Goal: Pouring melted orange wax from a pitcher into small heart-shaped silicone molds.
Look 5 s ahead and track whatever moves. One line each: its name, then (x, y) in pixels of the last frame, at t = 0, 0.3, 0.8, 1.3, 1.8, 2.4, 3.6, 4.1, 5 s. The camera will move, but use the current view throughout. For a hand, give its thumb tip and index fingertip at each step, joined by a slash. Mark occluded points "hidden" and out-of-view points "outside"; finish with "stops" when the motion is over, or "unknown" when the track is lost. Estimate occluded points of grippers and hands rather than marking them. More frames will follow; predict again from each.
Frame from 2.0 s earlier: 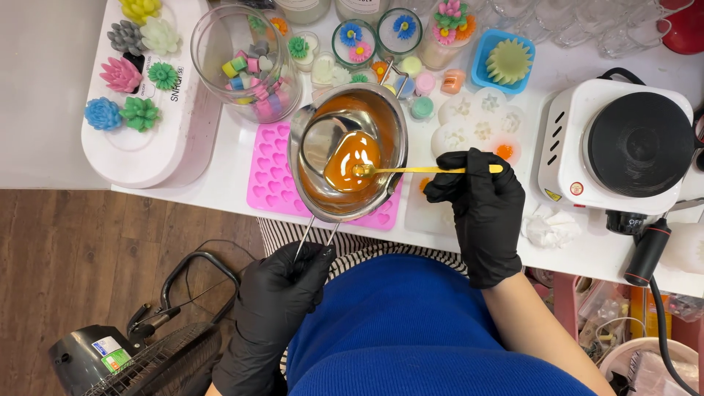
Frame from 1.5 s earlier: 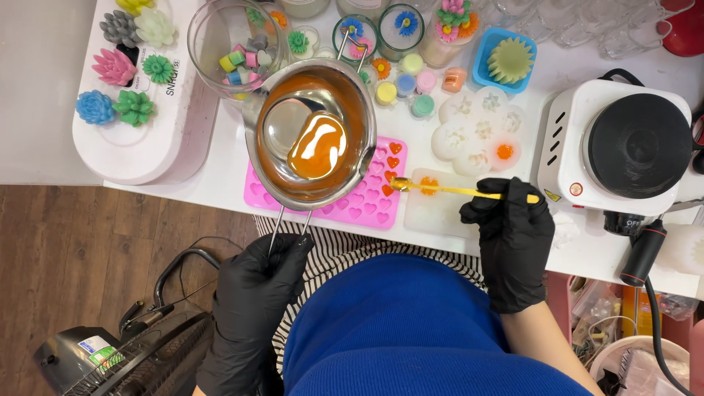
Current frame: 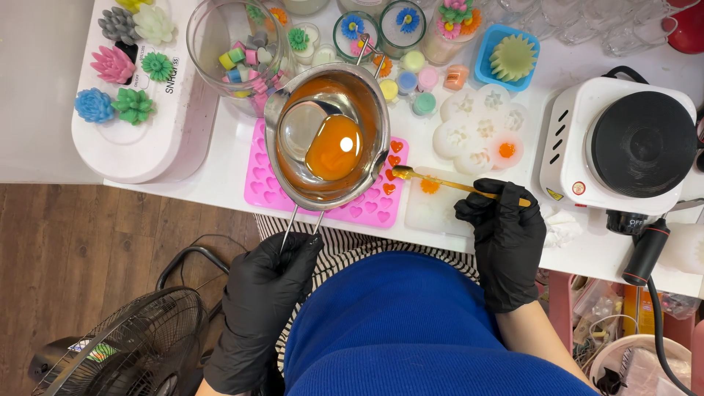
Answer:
stainless steel melting pitcher: (327, 136) (330, 137) (328, 138) (336, 138) (345, 141) (313, 128) (323, 132) stops
long gold spoon: (460, 187) (457, 188) (457, 192) (439, 168) (427, 168) (462, 187) (456, 189) stops
right hand: (512, 192)/(491, 186) (500, 195)/(482, 188) (503, 202)/(487, 195) (490, 176)/(473, 165) (472, 170)/(458, 164) (514, 187)/(493, 183) (501, 194)/(483, 187) stops

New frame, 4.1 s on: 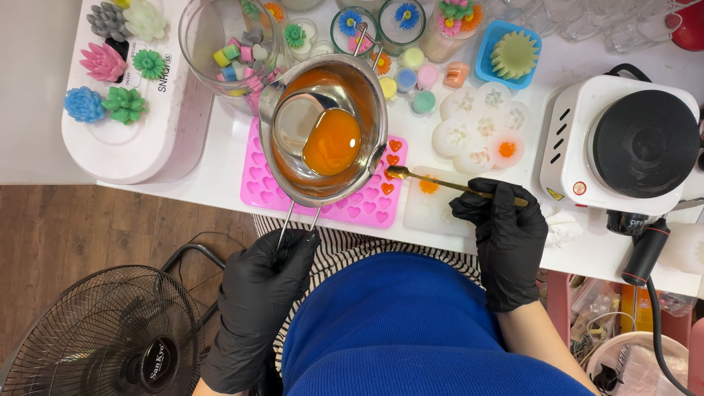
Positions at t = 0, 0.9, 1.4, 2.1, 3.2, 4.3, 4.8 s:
stainless steel melting pitcher: (323, 130) (326, 131) (329, 130) (342, 134) (322, 126) (324, 127) (326, 132)
long gold spoon: (456, 187) (456, 187) (465, 175) (424, 166) (457, 179) (455, 182) (463, 173)
left hand: (312, 245)/(309, 239) (315, 245)/(315, 238) (317, 244)/(318, 236) (324, 245)/(324, 243) (310, 243)/(307, 237) stops
right hand: (504, 190)/(487, 185) (501, 193)/(485, 186) (521, 183)/(504, 175) (464, 170)/(453, 160) (501, 186)/(483, 179) (496, 194)/(486, 187) (513, 180)/(493, 173)

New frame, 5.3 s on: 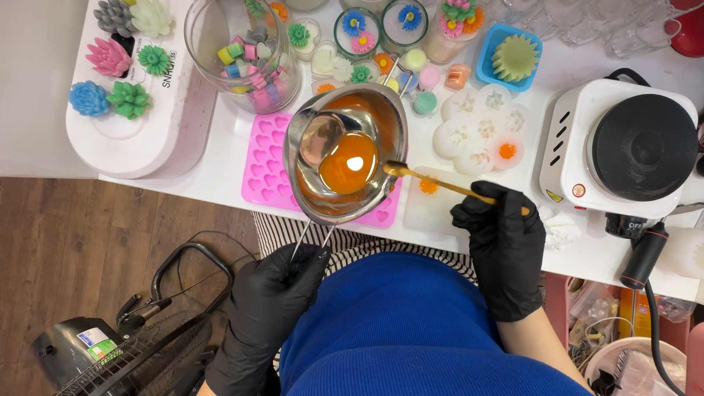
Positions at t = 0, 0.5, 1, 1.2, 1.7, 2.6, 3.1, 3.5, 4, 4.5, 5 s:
stainless steel melting pitcher: (345, 154) (357, 160) (352, 163) (351, 170) (351, 172) (357, 170) stops
long gold spoon: (456, 189) (437, 217) (480, 183) (476, 189) stops
left hand: (323, 260)/(323, 255) (328, 262)/(326, 257) (322, 261)/(313, 251) (320, 269)/(313, 260) (317, 270)/(307, 266) (319, 271)/(312, 260) stops
right hand: (511, 198)/(482, 188) (458, 242)/(453, 225) (536, 190)/(507, 177) (534, 192)/(504, 187) (537, 190)/(506, 183) (530, 191)/(502, 184) stops

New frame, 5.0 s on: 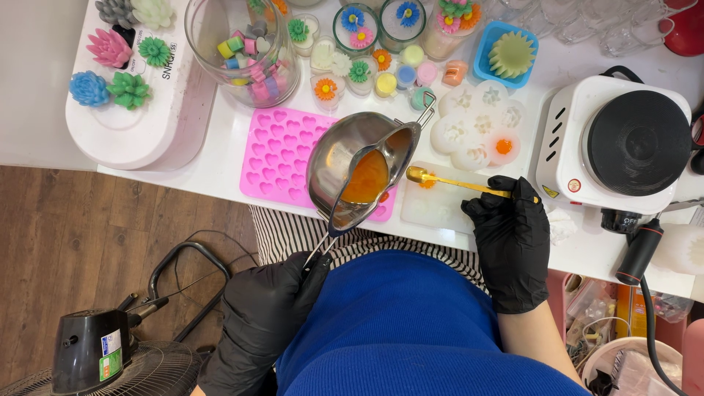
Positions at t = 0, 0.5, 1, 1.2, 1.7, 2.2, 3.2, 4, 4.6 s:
stainless steel melting pitcher: (362, 168) (361, 170) (356, 169) (350, 167) (341, 168) (338, 180) (354, 183) stops
left hand: (321, 268)/(313, 260) (323, 268)/(313, 261) (319, 269)/(310, 262) (319, 266)/(311, 254) (313, 267)/(310, 262) (312, 279)/(306, 271) stops

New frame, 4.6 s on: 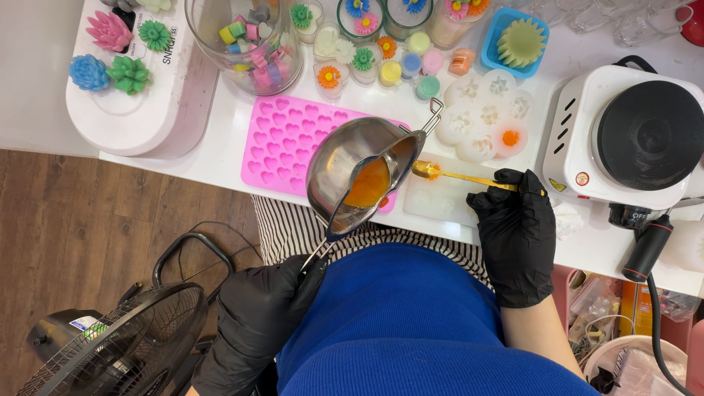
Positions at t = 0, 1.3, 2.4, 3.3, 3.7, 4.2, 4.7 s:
stainless steel melting pitcher: (363, 174) (349, 167) (323, 110) (340, 108) stops
left hand: (319, 272)/(310, 262) (315, 265)/(312, 265) (313, 222)/(306, 215) (325, 215)/(317, 208) (327, 214)/(318, 207) stops

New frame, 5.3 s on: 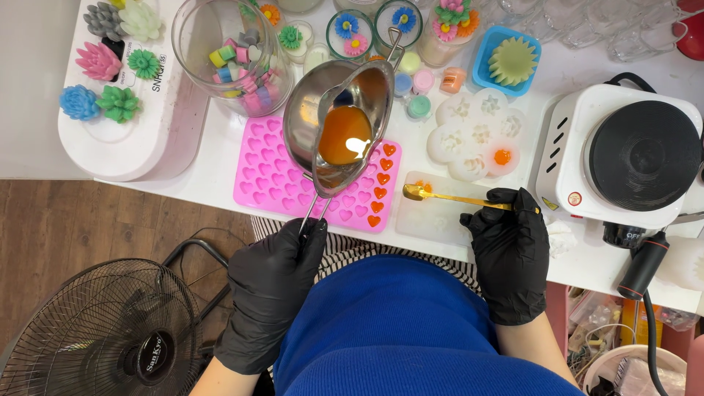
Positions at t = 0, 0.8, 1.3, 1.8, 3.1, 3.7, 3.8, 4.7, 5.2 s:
left hand: (321, 232)/(315, 221) (320, 230)/(316, 221) (322, 232)/(316, 221) (321, 230)/(316, 222) (321, 231)/(315, 222) (321, 229)/(314, 222) (321, 229)/(314, 222) (315, 236)/(308, 228) (316, 243)/(307, 235)

